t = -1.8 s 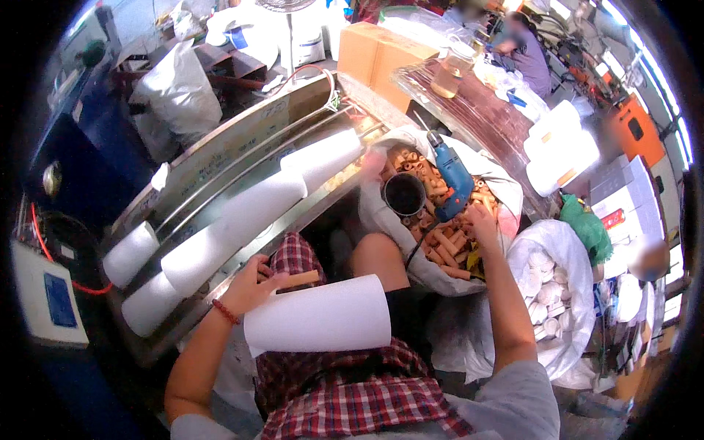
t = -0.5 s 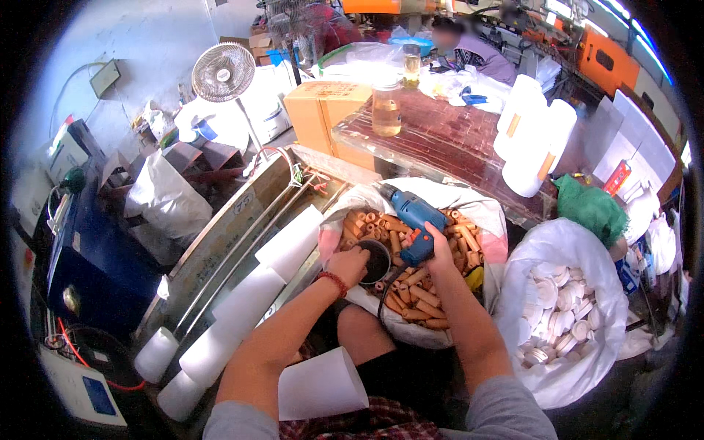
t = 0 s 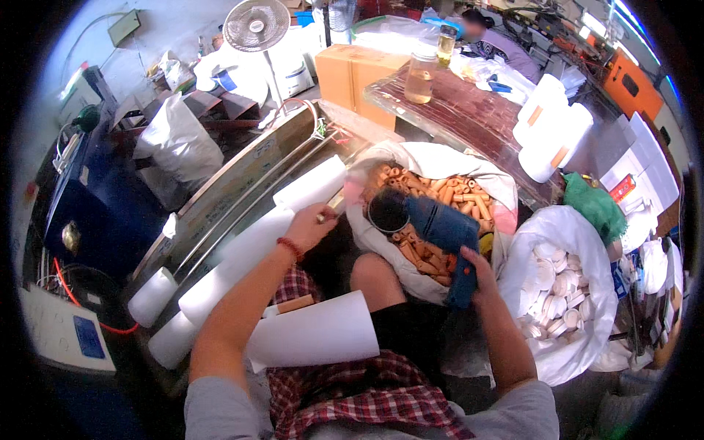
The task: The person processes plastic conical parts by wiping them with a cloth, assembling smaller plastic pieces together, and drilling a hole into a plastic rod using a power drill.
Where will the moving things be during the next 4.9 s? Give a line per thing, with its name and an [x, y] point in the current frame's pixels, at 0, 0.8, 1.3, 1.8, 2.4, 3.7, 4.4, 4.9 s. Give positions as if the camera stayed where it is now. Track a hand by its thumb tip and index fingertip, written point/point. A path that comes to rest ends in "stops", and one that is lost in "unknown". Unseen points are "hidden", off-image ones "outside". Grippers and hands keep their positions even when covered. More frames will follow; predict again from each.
blue power drill: [444, 229] [387, 278] [388, 278] [388, 277] [388, 281] [391, 287] [415, 280] [450, 174]
white plastic jug with wooden handle: [313, 331] [313, 331] [313, 331] [313, 331] [281, 345] [297, 352] [310, 350] [318, 368]
left hand: [333, 223]/[332, 217] [274, 266]/[277, 264] [277, 269]/[279, 267] [286, 286]/[279, 277] [259, 312]/[260, 308] [282, 315]/[281, 306] [283, 329]/[275, 311] [302, 349]/[282, 350]
right hand: [462, 249]/[451, 253] [414, 290]/[407, 291] [416, 291]/[408, 293] [415, 291]/[408, 290] [420, 287]/[412, 287] [421, 289]/[412, 289] [449, 284]/[437, 280] [459, 178]/[452, 184]

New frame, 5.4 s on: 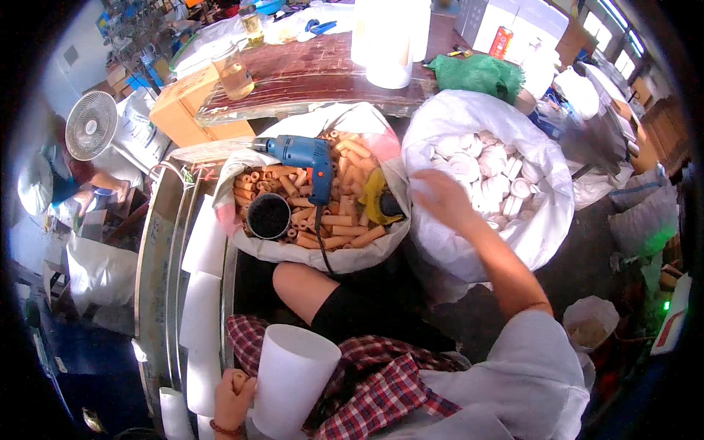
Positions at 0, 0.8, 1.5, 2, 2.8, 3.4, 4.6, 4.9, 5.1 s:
white plastic jug with wooden handle: [293, 379] [198, 304] [191, 328] [181, 332] [184, 315] [351, 85] [369, 40] stops
white round plastic lid: hidden hidden [201, 319] [200, 312] [224, 297] [403, 41] outside stops
left hand: [252, 382]/[244, 382] [206, 346]/[211, 335] [221, 349]/[221, 338] [212, 354]/[211, 344] [215, 347]/[207, 340] [255, 307]/[255, 298] [288, 327]/[291, 325] [289, 327]/[292, 325] [294, 326]/[298, 324]
right hand: [417, 191]/[418, 174] [474, 192]/[475, 151] [245, 310]/[191, 297] [222, 316]/[201, 270] [244, 301]/[240, 291] [396, 85]/[388, 100] [418, 251]/[416, 226] [400, 265]/[393, 246] [402, 245]/[399, 234]

